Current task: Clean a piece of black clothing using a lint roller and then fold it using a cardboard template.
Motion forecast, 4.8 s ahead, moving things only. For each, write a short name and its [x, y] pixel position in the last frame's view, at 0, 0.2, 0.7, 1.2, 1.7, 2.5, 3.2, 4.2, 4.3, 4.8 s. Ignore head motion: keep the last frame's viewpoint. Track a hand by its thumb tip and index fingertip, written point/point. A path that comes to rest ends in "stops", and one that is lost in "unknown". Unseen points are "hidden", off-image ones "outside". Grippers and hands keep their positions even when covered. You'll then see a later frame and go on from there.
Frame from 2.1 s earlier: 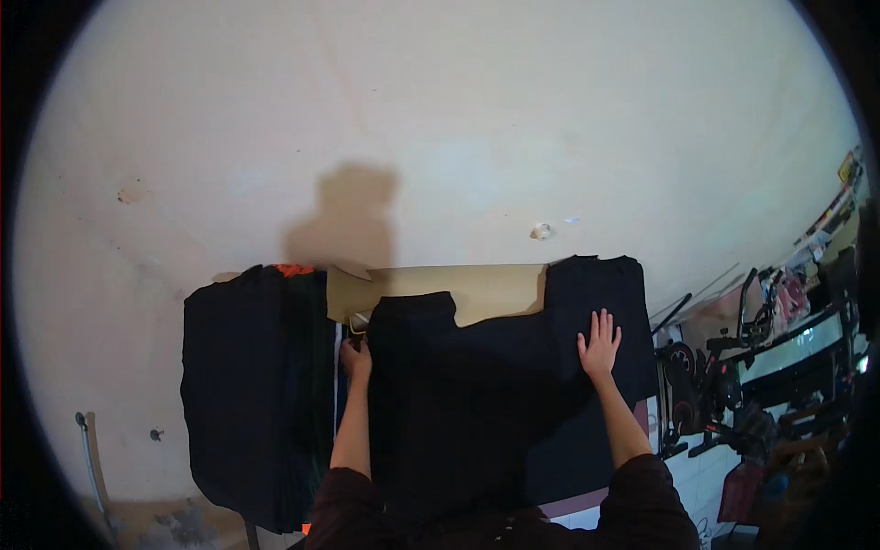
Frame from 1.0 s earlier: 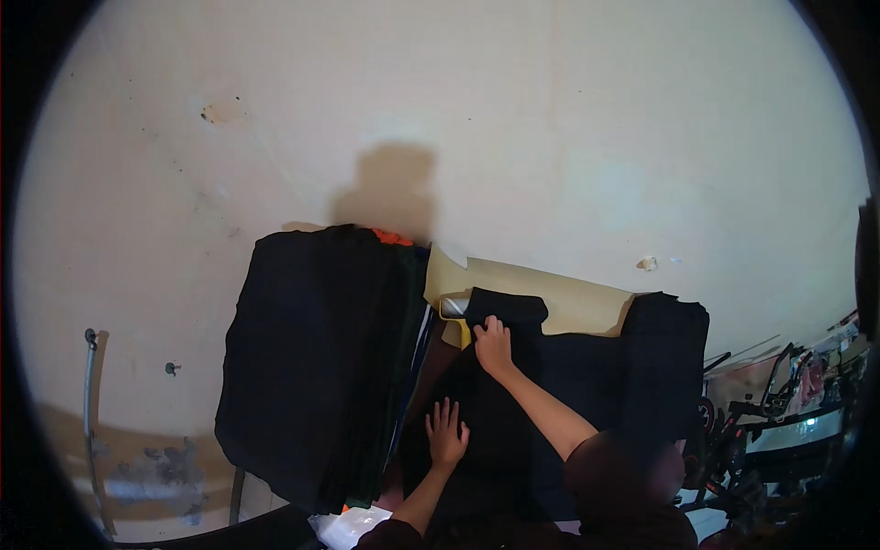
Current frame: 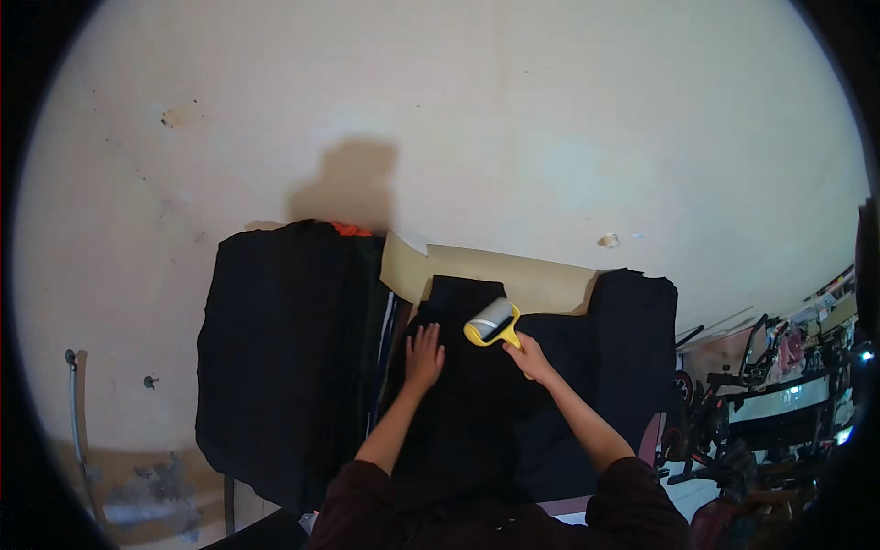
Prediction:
yellow lint roller: [496, 327] [535, 335] [533, 368] [588, 478] [572, 468] [451, 462] [610, 481] [397, 420] [414, 423] [554, 448]
left hand: [441, 349]/[436, 327] [435, 334]/[430, 312] [434, 432]/[424, 410] [401, 473]/[386, 453] [396, 478]/[376, 463] [404, 472]/[394, 456] unknown
right hand: [503, 345]/[504, 343] [532, 351]/[534, 349] [543, 387]/[547, 383] [587, 493]/[593, 482] [565, 485]/[572, 480] [462, 475]/[469, 463] [617, 488]/[622, 477] [406, 435]/[414, 425] [424, 436]/[431, 425] [562, 459]/[570, 447]

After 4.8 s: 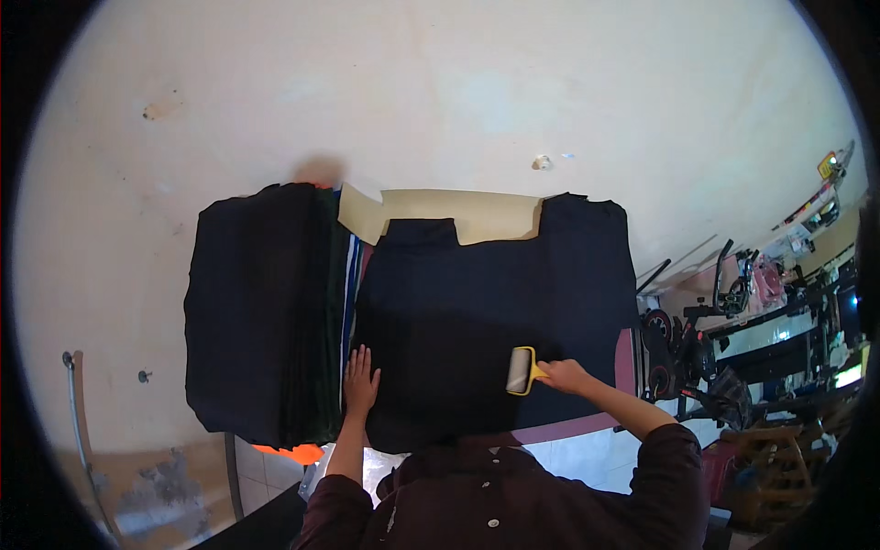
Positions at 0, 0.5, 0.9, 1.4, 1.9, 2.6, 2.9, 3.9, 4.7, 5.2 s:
yellow lint roller: [527, 371] [611, 378] [493, 345] [383, 329] [504, 324] [585, 323] [626, 323] [402, 286] [553, 284] [610, 278]
left hand: [379, 370]/[368, 348] [379, 370]/[368, 349] [377, 350]/[370, 329] [367, 341]/[360, 322] unknown
right hand: [536, 380]/[543, 368] [617, 385]/[622, 372] [507, 356]/[511, 341] [390, 336]/[394, 324] [513, 330]/[516, 320] [592, 332]/[598, 321] [631, 331]/[637, 321] [409, 293]/[415, 283] [559, 289]/[562, 279] [616, 284]/[620, 273]

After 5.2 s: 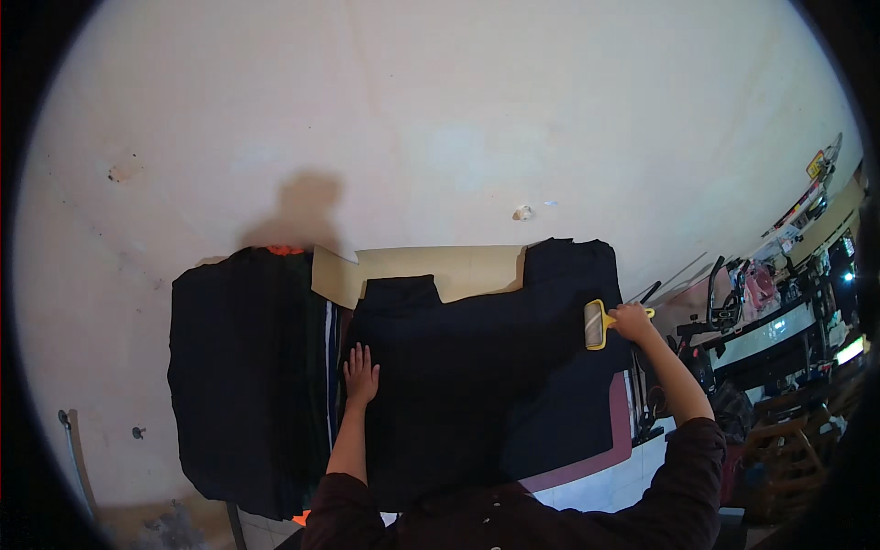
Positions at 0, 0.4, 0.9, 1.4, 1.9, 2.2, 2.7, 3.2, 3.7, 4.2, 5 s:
yellow lint roller: [601, 323] [484, 313] [404, 329] [536, 315] [589, 301] [587, 296] [372, 343] [476, 340] [578, 327] [621, 325] [479, 373]
left hand: [378, 364]/[367, 345] [376, 348]/[373, 332] [372, 348]/[361, 328] [371, 349]/[360, 326] [367, 351]/[358, 326] [367, 354]/[358, 332] [377, 396]/[359, 378] [372, 396]/[356, 377] [371, 394]/[356, 376] [371, 394]/[354, 376] [372, 406]/[357, 386]
right hand: [607, 329]/[611, 317] [496, 317]/[501, 309] [413, 334]/[418, 323] [543, 319]/[547, 309] [597, 306]/[602, 294] [593, 302]/[598, 290] [381, 347]/[386, 338] [483, 344]/[486, 333] [588, 332]/[592, 320] [626, 331]/[631, 321] [486, 379]/[488, 370]

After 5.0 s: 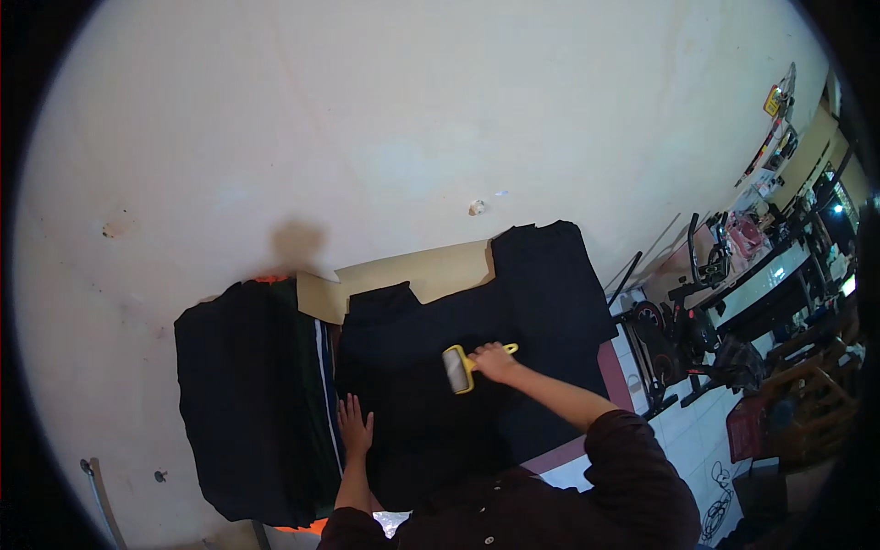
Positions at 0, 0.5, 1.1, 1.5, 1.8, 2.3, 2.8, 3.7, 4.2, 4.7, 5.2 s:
yellow lint roller: [465, 366] [551, 341] [549, 348] [499, 407] [550, 397] [608, 386] [476, 353] [338, 348] [322, 313] [326, 297] [325, 298]
left hand: [371, 414]/[354, 397] [370, 413]/[353, 396] [370, 415]/[353, 399] [384, 446]/[368, 429] [376, 453]/[363, 436] [376, 454]/[363, 436] [377, 455]/[363, 437] [348, 304]/[341, 292] [366, 314]/[361, 300] [372, 311]/[360, 296] [330, 332]/[316, 327]
right hand: [472, 370]/[473, 361] [563, 344]/[564, 334] [562, 354]/[567, 347] [513, 408]/[514, 398] [564, 397]/[565, 388] [619, 388]/[617, 374] [503, 357]/[504, 357] [369, 355]/[366, 351] [343, 341]/[345, 335] [345, 331]/[347, 316] [428, 262]/[421, 247]

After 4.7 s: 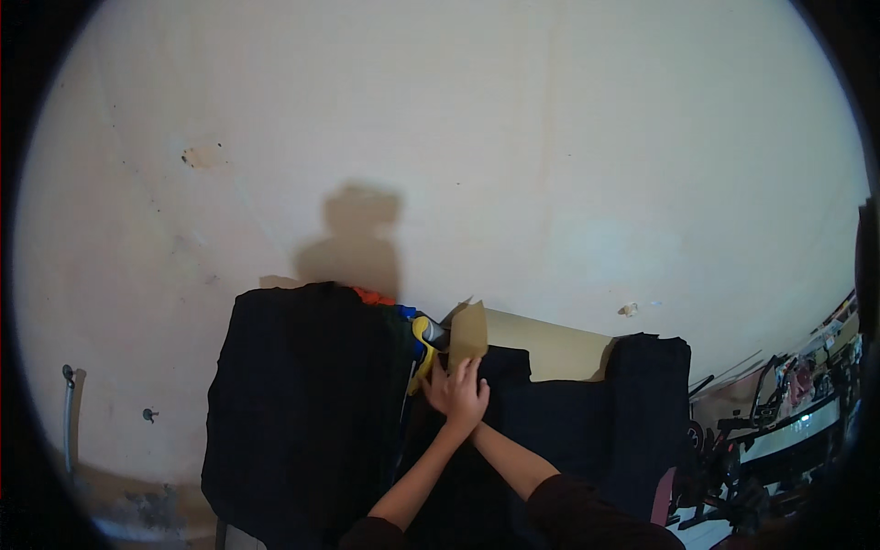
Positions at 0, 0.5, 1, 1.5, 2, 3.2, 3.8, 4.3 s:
tan cardboard folding template: [527, 338] [501, 336] [503, 340] [495, 344] [489, 321] [429, 460] [451, 459] [450, 462]
left hand: [481, 380]/[473, 359] [419, 381]/[404, 369] [411, 403]/[395, 400] [409, 410]/[395, 407] [470, 402]/[469, 386] [403, 509]/[405, 505] [392, 498]/[391, 499] [461, 490]/[443, 467]
right hand: [428, 378]/[436, 363] [548, 341]/[548, 324] [528, 337]/[528, 317] [517, 331]/[510, 324] [541, 312]/[534, 300] [463, 431]/[458, 404] [489, 513]/[491, 491] [513, 500]/[525, 481]

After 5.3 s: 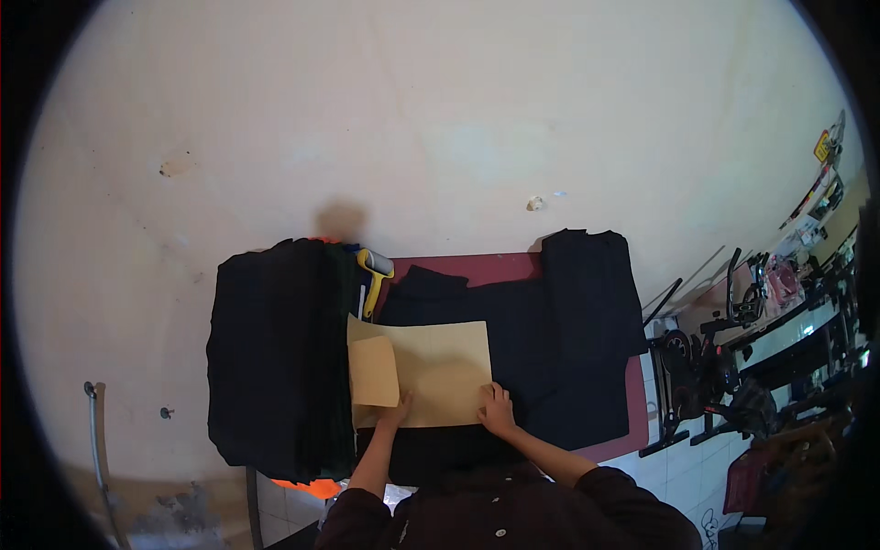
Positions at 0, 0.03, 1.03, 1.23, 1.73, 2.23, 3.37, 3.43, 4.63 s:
black T-shirt: [499, 375] [499, 375] [499, 375] [503, 376] [502, 376] [503, 377] [496, 353] [511, 353] [503, 352]
left hand: [414, 394]/[394, 377] [413, 393]/[393, 376] [411, 439]/[397, 422] [411, 441]/[396, 424] [412, 474]/[398, 466] [395, 478]/[392, 479] [376, 366]/[357, 358] [407, 379]/[388, 364] [424, 423]/[411, 406]
right hand: [481, 411]/[483, 388] [480, 411]/[483, 388] [584, 444]/[589, 432] [582, 446]/[588, 433] [616, 430]/[631, 424] [624, 430]/[627, 427] [616, 350]/[629, 339] [624, 363]/[637, 352] [571, 386]/[581, 371]

